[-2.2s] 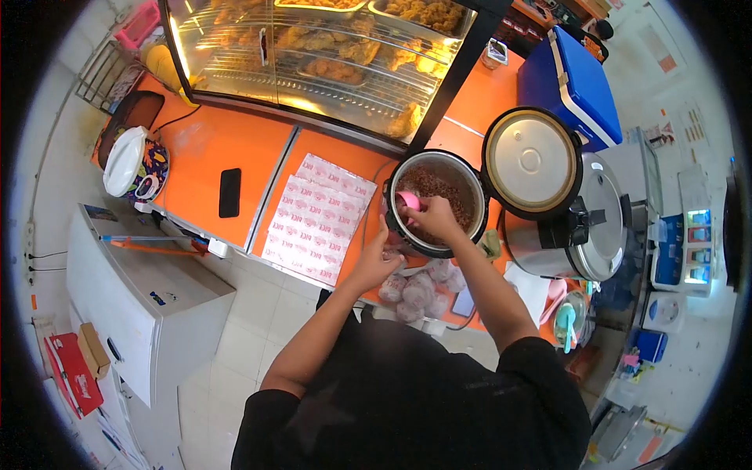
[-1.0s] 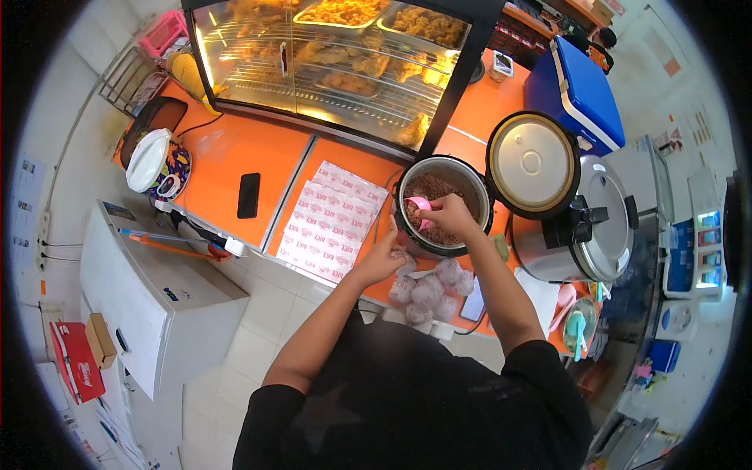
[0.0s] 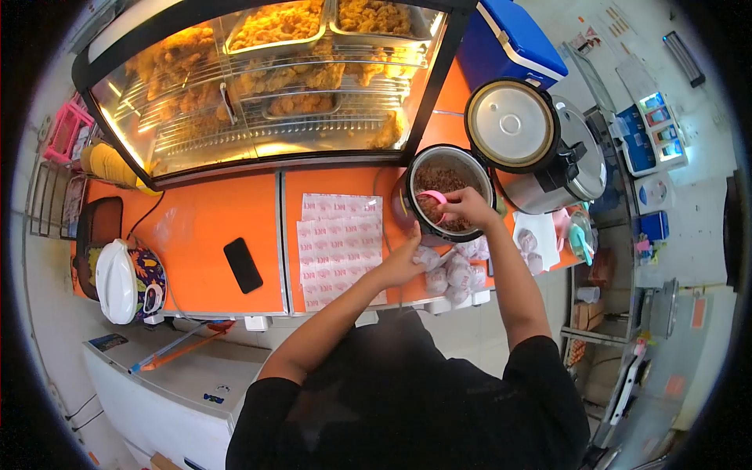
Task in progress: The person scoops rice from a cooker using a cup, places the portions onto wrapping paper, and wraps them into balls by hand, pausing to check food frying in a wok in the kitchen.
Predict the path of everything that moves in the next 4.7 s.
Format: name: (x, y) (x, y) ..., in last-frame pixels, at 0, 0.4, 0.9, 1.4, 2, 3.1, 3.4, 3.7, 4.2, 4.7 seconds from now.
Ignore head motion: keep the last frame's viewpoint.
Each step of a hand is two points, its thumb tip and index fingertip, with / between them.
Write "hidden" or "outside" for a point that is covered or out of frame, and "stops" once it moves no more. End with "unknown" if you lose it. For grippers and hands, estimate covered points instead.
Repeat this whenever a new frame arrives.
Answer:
pink plastic cup: (432, 202) (432, 215) (320, 245) (313, 243) (321, 239) (331, 252) (338, 256) (339, 249) (457, 196) (442, 208)
left hand: (424, 263)/(414, 219) (336, 272)/(326, 241) (324, 289)/(305, 247) (306, 270)/(292, 235) (314, 274)/(301, 224) (310, 264)/(300, 222) (315, 276)/(300, 223) (307, 243)/(300, 217) (310, 237)/(312, 226) (315, 238)/(315, 231)
right hand: (442, 206)/(439, 202) (456, 216)/(428, 203) (342, 259)/(343, 240) (315, 256)/(314, 231) (321, 250)/(320, 226) (329, 262)/(325, 235) (336, 270)/(332, 244) (338, 263)/(340, 235) (448, 206)/(474, 183) (371, 295)/(370, 277)

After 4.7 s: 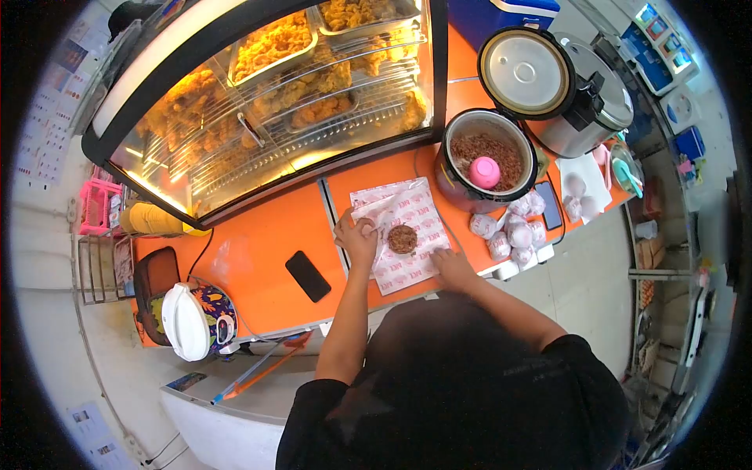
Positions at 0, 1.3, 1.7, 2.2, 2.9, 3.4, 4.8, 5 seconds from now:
printed wrapping paper: (405, 247) (393, 258) (393, 265) (395, 255) (397, 240) (398, 244) (398, 257) (413, 262)
left hand: (371, 232)/(370, 224) (362, 249)/(361, 255) (383, 271)/(384, 280) (389, 253)/(384, 241) (378, 245)/(373, 234) (380, 252)/(379, 242) (385, 260)/(394, 245) (408, 270)/(414, 246)
right hand: (438, 274)/(433, 256) (408, 273)/(400, 248) (403, 285)/(395, 252) (404, 253)/(400, 245) (415, 236)/(417, 227) (414, 236)/(416, 233) (412, 256)/(404, 249) (426, 253)/(418, 250)

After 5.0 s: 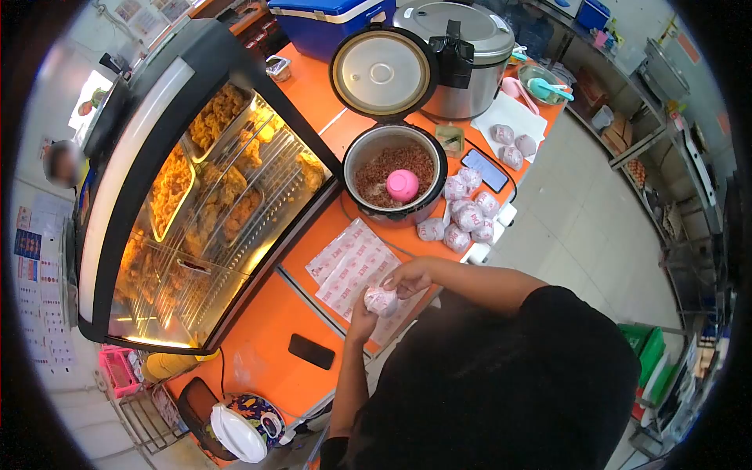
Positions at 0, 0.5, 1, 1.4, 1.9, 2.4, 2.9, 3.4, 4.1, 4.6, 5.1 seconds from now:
pink plastic cup: (402, 184) (402, 184) (402, 184) (402, 184) (402, 184) (387, 177) (370, 178) (374, 174) (377, 191) (374, 186) (354, 203)
printed wrapping paper: (381, 300) (446, 254) (527, 180) (524, 121) (518, 123) stops
left hand: (380, 308)/(375, 286) (440, 270)/(439, 254) (529, 181)/(530, 146) (535, 138)/(522, 108) (460, 249)/(438, 242) (404, 276)/(388, 265) (390, 236)/(357, 219) (379, 252)/(354, 236) (403, 236)/(372, 218) (406, 239)/(376, 221) (337, 266)/(334, 258)
right hand: (385, 288)/(378, 288) (441, 266)/(439, 240) (544, 192)/(513, 171) (523, 129)/(521, 113) (453, 139)/(448, 136) (396, 180)/(389, 167) (368, 187)/(377, 180) (375, 186)/(379, 171) (379, 196)/(383, 192) (378, 187)/(377, 183) (357, 203)/(354, 200)

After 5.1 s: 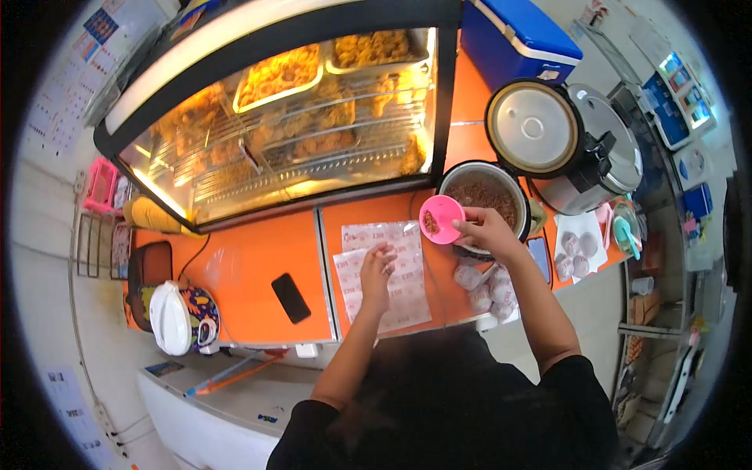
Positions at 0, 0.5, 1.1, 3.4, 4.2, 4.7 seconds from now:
pink plastic cup: (442, 219) (377, 258) (397, 235) (482, 217) (454, 211) (462, 195)
left hand: (381, 254)/(383, 244) (349, 287)/(349, 281) (363, 274)/(358, 266) (319, 404)/(309, 399) (363, 316)/(365, 312) (447, 262)/(423, 221)
right hand: (452, 225)/(447, 218) (379, 272)/(382, 251) (397, 248)/(408, 225) (488, 225)/(492, 208) (455, 224)/(465, 218) (453, 210)/(466, 212)

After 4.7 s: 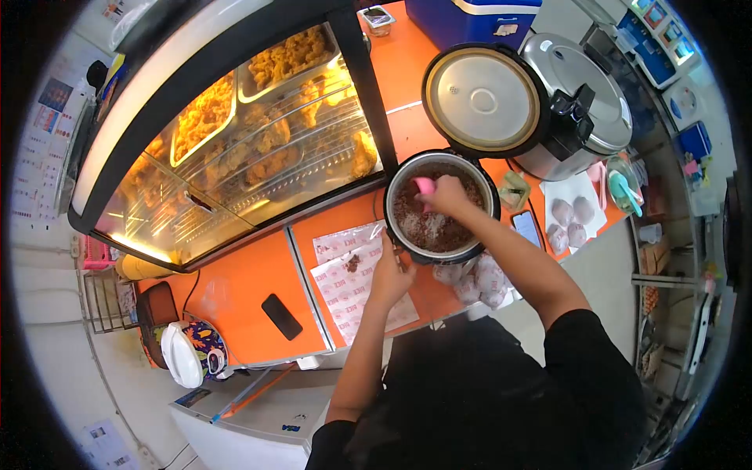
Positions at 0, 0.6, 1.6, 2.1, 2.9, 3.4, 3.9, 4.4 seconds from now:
pink plastic cup: (424, 187) (428, 220) (434, 234) (451, 200) (426, 230) (432, 219) (422, 225) (445, 214)
left hand: (413, 267)/(381, 228) (436, 271)/(395, 238) (449, 267)/(397, 249) (448, 270)/(395, 250) (448, 270)/(395, 249) (443, 272)/(395, 249) (444, 285)/(398, 249) (353, 295)/(338, 277)
right hand: (414, 207)/(432, 205) (436, 235)/(444, 218) (448, 244)/(442, 233) (459, 215)/(449, 201) (430, 247)/(429, 234) (444, 235)/(429, 217) (424, 242)/(428, 232) (440, 224)/(423, 219)

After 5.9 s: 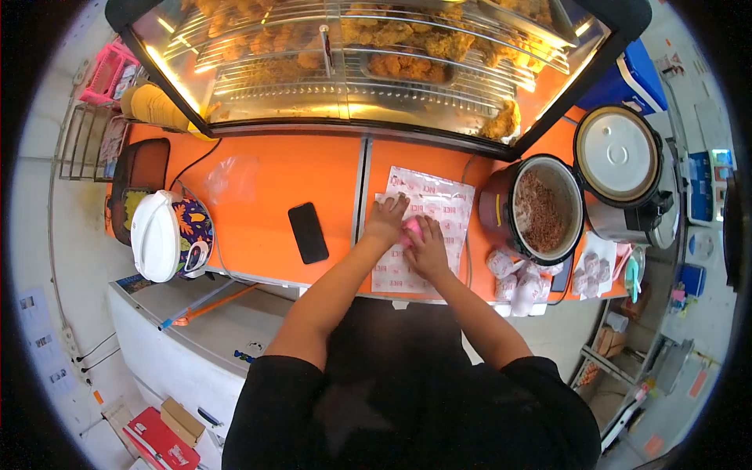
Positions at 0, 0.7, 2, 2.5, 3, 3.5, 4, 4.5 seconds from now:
pink plastic cup: (412, 229) (439, 237) (528, 192) stops
printed wrapping paper: (405, 249) (405, 249) (415, 246) (406, 261) (402, 258) (397, 241) (404, 230) (403, 233)
left hand: (398, 222)/(405, 197) (388, 225)/(389, 201) (380, 254)/(383, 250) (375, 242)/(378, 234) (389, 258)/(381, 259) (378, 243)/(373, 237) (400, 246)/(391, 229) (400, 244)/(395, 233)
right hand: (408, 247)/(407, 226) (440, 259)/(454, 236) (439, 273)/(446, 250) (413, 286)/(415, 258) (412, 285)/(418, 258) (419, 266)/(420, 256) (442, 243)/(439, 232) (430, 244)/(434, 235)

